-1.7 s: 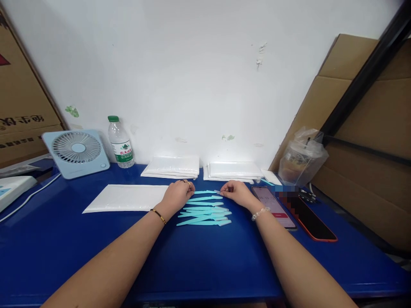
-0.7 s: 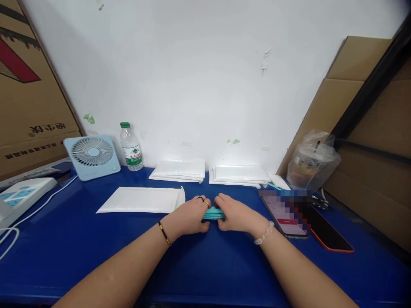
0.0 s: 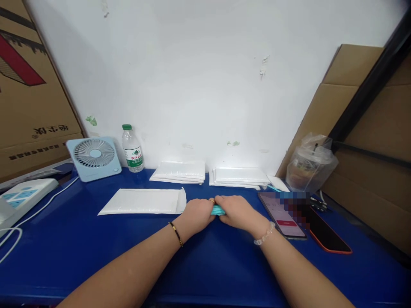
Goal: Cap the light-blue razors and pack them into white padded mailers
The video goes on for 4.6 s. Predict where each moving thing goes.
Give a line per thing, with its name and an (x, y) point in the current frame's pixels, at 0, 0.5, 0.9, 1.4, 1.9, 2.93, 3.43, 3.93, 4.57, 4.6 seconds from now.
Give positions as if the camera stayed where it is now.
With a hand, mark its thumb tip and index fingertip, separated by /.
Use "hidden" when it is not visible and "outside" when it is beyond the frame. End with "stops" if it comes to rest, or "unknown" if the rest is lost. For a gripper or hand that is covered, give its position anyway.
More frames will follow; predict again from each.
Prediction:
white padded mailer: (143, 202) (143, 202) (143, 202) (163, 198) (172, 207) (172, 185) (161, 177) (174, 177) (187, 192) (187, 191)
bunch of light-blue razors: (217, 210) (215, 205) (211, 201) (214, 199) (214, 202) (196, 163) hidden hidden hidden hidden
light-blue razor: hidden hidden hidden hidden hidden hidden (176, 200) (214, 209) (238, 170) (235, 172)
left hand: (213, 213)/(212, 208) (209, 213)/(209, 205) (171, 223)/(185, 180) (172, 208)/(182, 193) (181, 223)/(196, 198) (187, 191)/(191, 165) (175, 181)/(178, 159) (186, 191)/(187, 164) (192, 209)/(201, 174) (193, 210)/(201, 174)
right hand: (224, 214)/(218, 207) (214, 216)/(210, 189) (222, 207)/(222, 205) (226, 204)/(224, 200) (224, 203)/(224, 202) (207, 160)/(190, 158) (201, 169)/(188, 158) (213, 196)/(206, 198) (256, 174)/(253, 178) (256, 174)/(253, 178)

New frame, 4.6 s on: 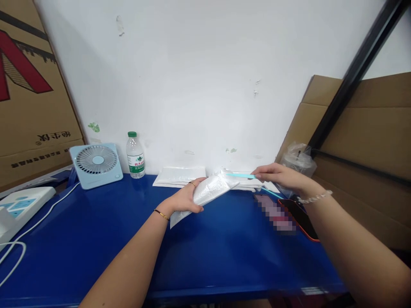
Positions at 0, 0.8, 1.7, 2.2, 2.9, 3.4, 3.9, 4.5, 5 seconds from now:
white padded mailer: (203, 193) hidden (231, 218) (228, 215) (235, 176) stops
white padded mailer: (180, 175) (180, 175) (180, 175) (180, 175) (180, 175) (182, 172) (185, 190) (188, 179) (176, 164)
left hand: (203, 211)/(208, 178) (201, 185)/(205, 170) (230, 257)/(229, 248) (224, 221)/(222, 218) (203, 187)/(201, 189) (184, 176)/(191, 182) (181, 177)/(182, 179) (194, 175)/(186, 166) (187, 169)/(179, 153)

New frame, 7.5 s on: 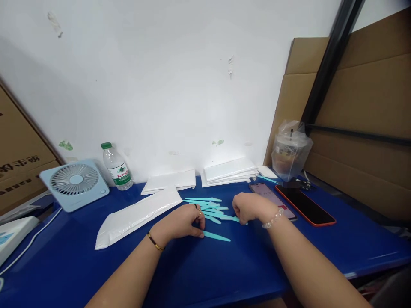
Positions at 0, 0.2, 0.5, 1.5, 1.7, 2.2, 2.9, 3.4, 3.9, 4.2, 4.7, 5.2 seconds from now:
bunch of light-blue razors: (209, 210) (211, 212) (216, 220) (212, 235) stops
light-blue razor: (228, 218) (232, 216) (240, 214) (210, 204) (207, 203) (210, 201) stops
light-blue razor: hidden hidden hidden hidden hidden hidden (215, 220) (213, 210) (213, 210) (213, 210) hidden hidden
light-blue razor: hidden hidden hidden hidden hidden hidden hidden hidden hidden (221, 224) (207, 210) hidden
left hand: (205, 237)/(206, 228) (212, 230)/(213, 199) (213, 232)/(214, 210) (204, 204)/(204, 209) (202, 204)/(202, 202) (206, 212)/(206, 216) (210, 221)/(208, 223) (213, 225)/(208, 221) (205, 212)/(203, 211) (215, 224)/(212, 222) (207, 216)/(206, 209) (214, 232)/(211, 230)
right hand: (247, 223)/(242, 221) (255, 218)/(247, 217) (261, 213)/(256, 211) (227, 206)/(227, 205) (230, 206)/(230, 204) (227, 214)/(229, 212) (226, 223)/(228, 221) (228, 229)/(228, 223) (231, 213)/(233, 210) (237, 230)/(235, 225) (232, 220)/(233, 216) (229, 229)/(228, 224)

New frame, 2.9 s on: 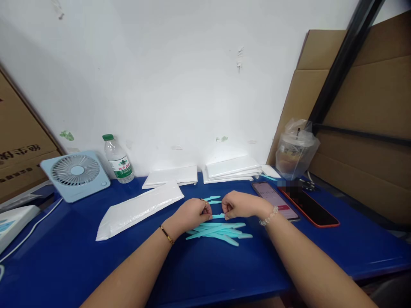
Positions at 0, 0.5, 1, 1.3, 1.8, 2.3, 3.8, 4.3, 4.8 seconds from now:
light-blue razor: (217, 216) (216, 206) (216, 206) (216, 206) hidden hidden hidden hidden hidden
light-blue razor: hidden hidden hidden (223, 221) (208, 206) hidden hidden hidden hidden
light-blue razor: hidden hidden (217, 245) (217, 245) (217, 245) (217, 245) (217, 245) (213, 219) (205, 202)
light-blue razor: hidden hidden hidden hidden hidden (215, 227) (205, 232) stops
left hand: (211, 217)/(209, 219) (214, 221)/(209, 218) (206, 208)/(205, 208) (216, 221)/(213, 218) (209, 212)/(207, 206) (216, 228)/(212, 226) (207, 213)/(203, 210) (208, 221)/(205, 220) (200, 205)/(200, 201)
right hand: (227, 220)/(229, 218) (230, 226)/(230, 220) (233, 210)/(235, 207) (238, 228)/(236, 222) (234, 217)/(235, 213) (231, 226)/(229, 221) (223, 222)/(222, 218) (221, 231)/(230, 230) (217, 223)/(215, 217)

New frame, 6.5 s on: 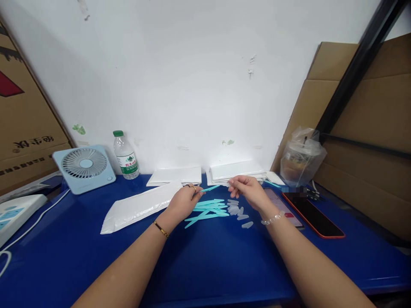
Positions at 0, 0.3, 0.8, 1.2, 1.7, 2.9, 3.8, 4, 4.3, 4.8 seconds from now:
light-blue razor: (210, 188) (209, 188) (212, 190) (213, 198) (218, 235) stops
clear razor cap: (226, 184) (223, 183) (224, 187) (222, 196) (237, 236) stops
clear razor cap: hidden hidden hidden hidden hidden hidden (231, 201) (231, 198) (228, 189) (227, 195)
left hand: (203, 191)/(204, 195) (203, 191)/(204, 194) (204, 192)/(201, 201) (209, 199)/(208, 206) (213, 214)/(216, 209) (217, 210)/(215, 212) (207, 201)/(207, 204) (207, 199)/(206, 202) stops
right hand: (230, 180)/(229, 184) (229, 183)/(227, 181) (227, 183)/(226, 187) (220, 191)/(219, 197) (250, 227)/(244, 221) (232, 212)/(229, 213) (240, 206)/(235, 207) (234, 195)/(232, 198) (233, 191)/(232, 190) (228, 197)/(227, 194)

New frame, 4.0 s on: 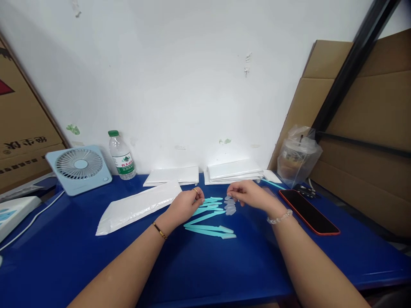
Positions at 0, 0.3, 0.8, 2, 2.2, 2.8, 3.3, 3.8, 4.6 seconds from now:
light-blue razor: (205, 216) (205, 216) (205, 216) (210, 224) (215, 225) (215, 235) stops
light-blue razor: hidden hidden hidden hidden (218, 215) (218, 218) (216, 215) (217, 220) (208, 223)
clear razor cap: (228, 197) (224, 189) (223, 194) hidden hidden hidden hidden hidden hidden
clear razor cap: hidden hidden hidden hidden hidden (234, 213) (231, 212) (225, 218) (224, 218)
left hand: (204, 198)/(203, 201) (202, 194)/(202, 198) (204, 196)/(203, 199) (212, 216)/(211, 222) (215, 222)/(211, 221) (214, 229)/(210, 224) (212, 224)/(209, 221) (212, 224)/(211, 224) (199, 211)/(197, 211)
right hand: (231, 195)/(228, 197) (229, 190)/(228, 189) (224, 196)/(224, 193) (233, 217)/(234, 215) (236, 218)/(234, 214) (244, 215)/(240, 215) (240, 213)/(238, 214) (231, 220)/(230, 221) (235, 209)/(232, 211)

